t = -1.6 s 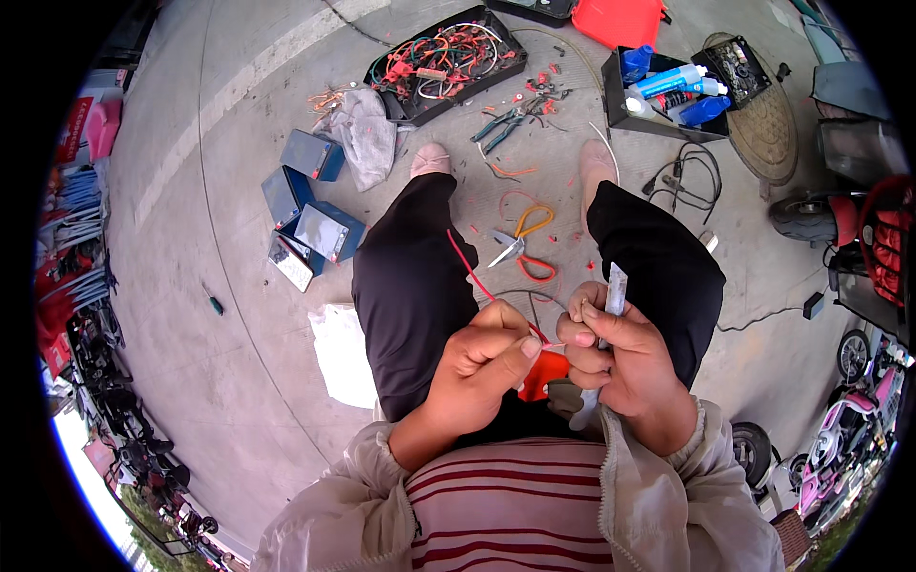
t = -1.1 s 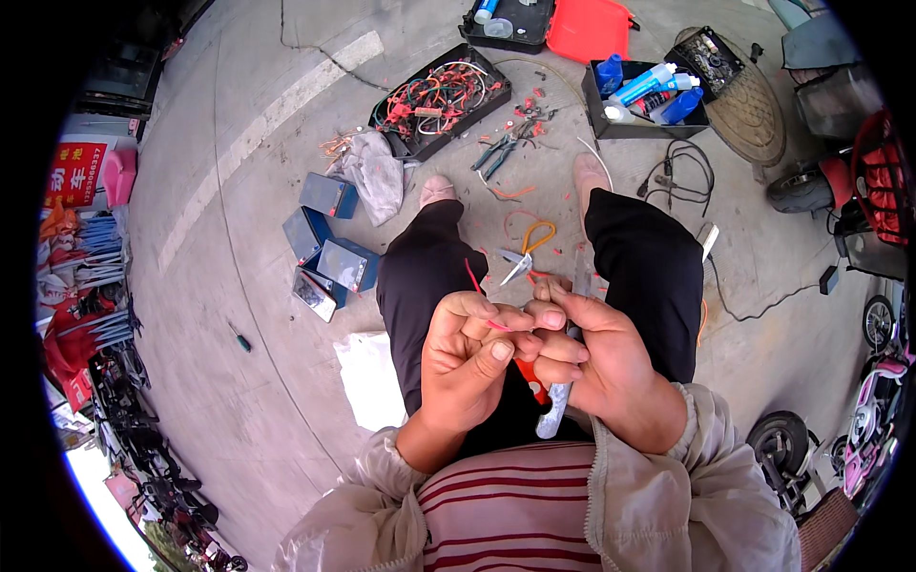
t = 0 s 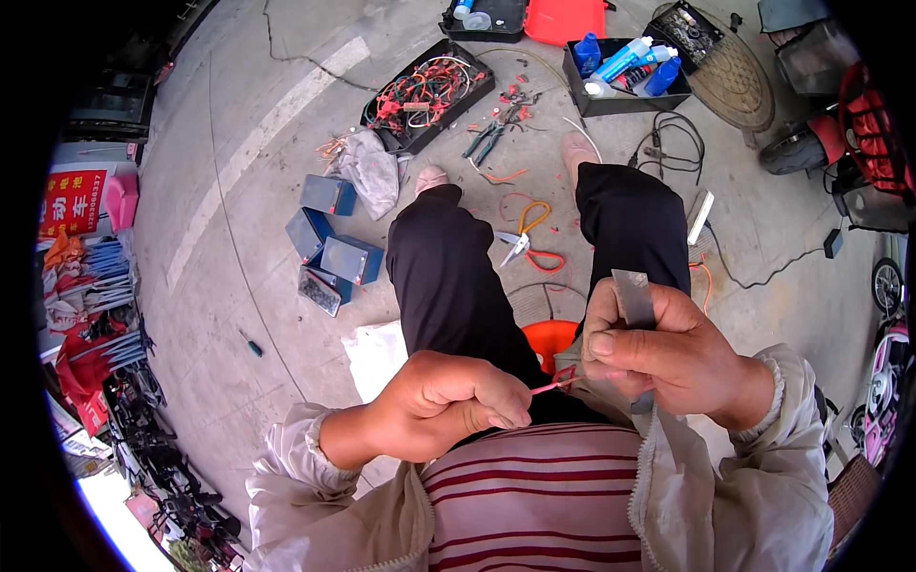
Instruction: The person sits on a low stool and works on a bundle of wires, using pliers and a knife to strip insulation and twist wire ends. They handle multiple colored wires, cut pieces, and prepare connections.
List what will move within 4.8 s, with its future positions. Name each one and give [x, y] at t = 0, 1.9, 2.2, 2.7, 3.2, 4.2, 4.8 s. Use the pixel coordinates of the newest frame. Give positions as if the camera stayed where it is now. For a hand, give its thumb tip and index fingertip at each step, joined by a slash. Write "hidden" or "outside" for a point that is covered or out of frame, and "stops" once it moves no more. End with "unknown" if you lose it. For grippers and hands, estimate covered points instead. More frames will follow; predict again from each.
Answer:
flat metal knife blade with wrapped handle: [637, 322] [642, 241] [521, 265] [568, 231] [575, 278] [817, 249] [695, 176]
red insulated wire with copper core: [544, 388] [468, 271] [475, 275] [472, 269] [496, 311] [746, 187] [574, 248]
left hand: [502, 414]/[506, 412] [372, 241]/[389, 233] [379, 231]/[399, 221] [388, 214]/[428, 209] [393, 233]/[431, 244] [182, 317]/[196, 328] [447, 141]/[453, 112]
right hand: [611, 332]/[624, 343] [593, 234]/[585, 197] [496, 283]/[487, 266] [536, 260]/[528, 278] [561, 219]/[556, 286] [836, 177]/[835, 223] [701, 86]/[705, 151]

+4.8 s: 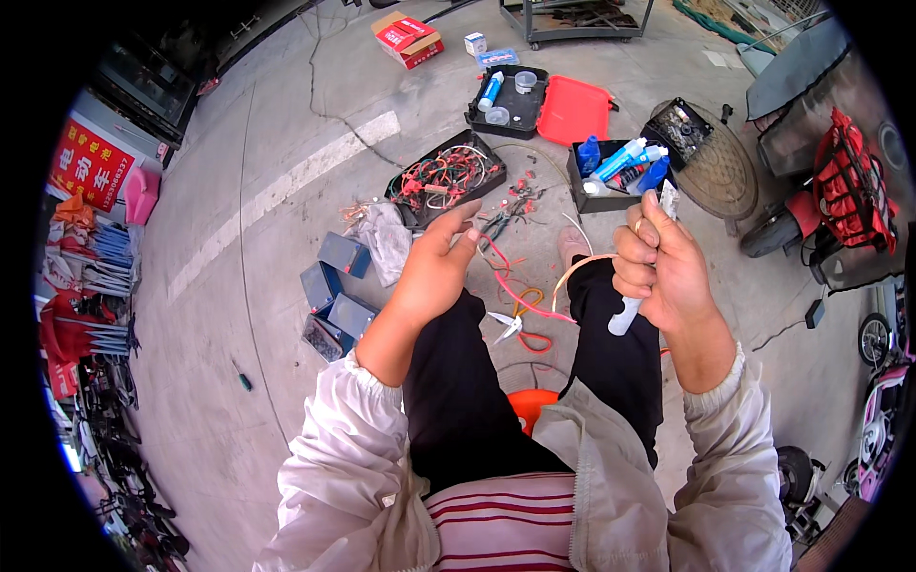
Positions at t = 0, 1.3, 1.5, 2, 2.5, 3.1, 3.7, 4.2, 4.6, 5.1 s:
flat metal knife blade with wrapped handle: [647, 257] [643, 285] [647, 285] [602, 296] [590, 327] [590, 305] [569, 321] [589, 299] [573, 251] [575, 194]
red insulated wire with copper core: [558, 312] [542, 280] [545, 282] [543, 297] [534, 339] [539, 318] [507, 299] [522, 284] [534, 259] [525, 244]
left hand: [473, 226]/[479, 203] [498, 295]/[513, 315] [504, 293]/[519, 316] [516, 304]/[529, 326] [508, 329]/[520, 333] [530, 341]/[525, 316] [488, 295]/[495, 294] [405, 267]/[416, 273] [514, 263]/[519, 257] [512, 239]/[509, 241]
right hand: [656, 191]/[655, 239] [642, 232]/[617, 266] [647, 234]/[622, 263] [566, 284]/[546, 284] [577, 284]/[579, 321] [559, 289]/[537, 316] [529, 328]/[518, 329] [556, 303]/[536, 314] [551, 260]/[553, 274] [576, 195]/[575, 202]

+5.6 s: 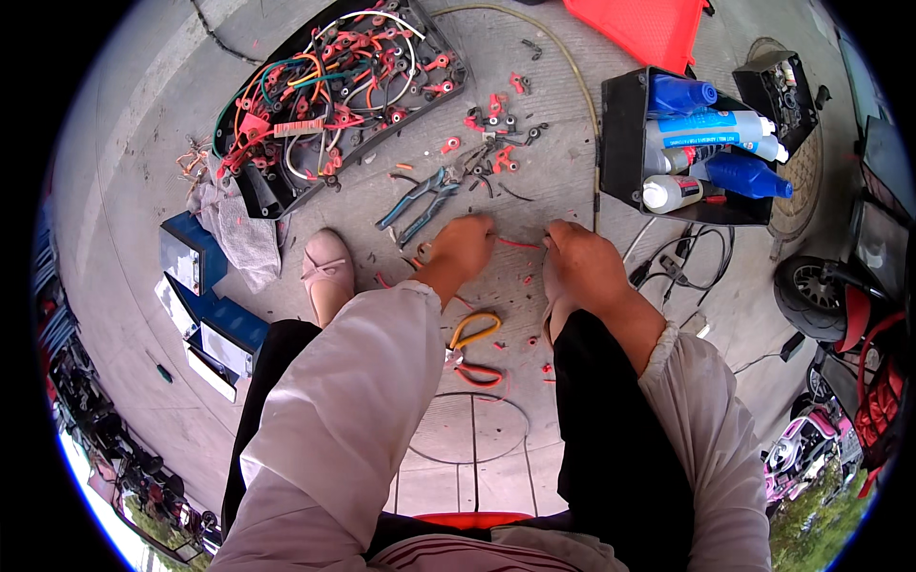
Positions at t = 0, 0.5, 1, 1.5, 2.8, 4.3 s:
flat metal knife blade with wrapped handle: hidden hidden hidden hidden [535, 234] [531, 252]
left hand: [490, 238]/[488, 233] [488, 234]/[484, 228] [486, 233]/[483, 229] [489, 235]/[484, 229] [488, 239]/[483, 234] [471, 255]/[466, 252]
right hand: [553, 241]/[557, 233] [537, 252]/[535, 244] [531, 261]/[527, 245] [533, 259]/[528, 245] [536, 237]/[540, 229] [498, 218]/[499, 216]

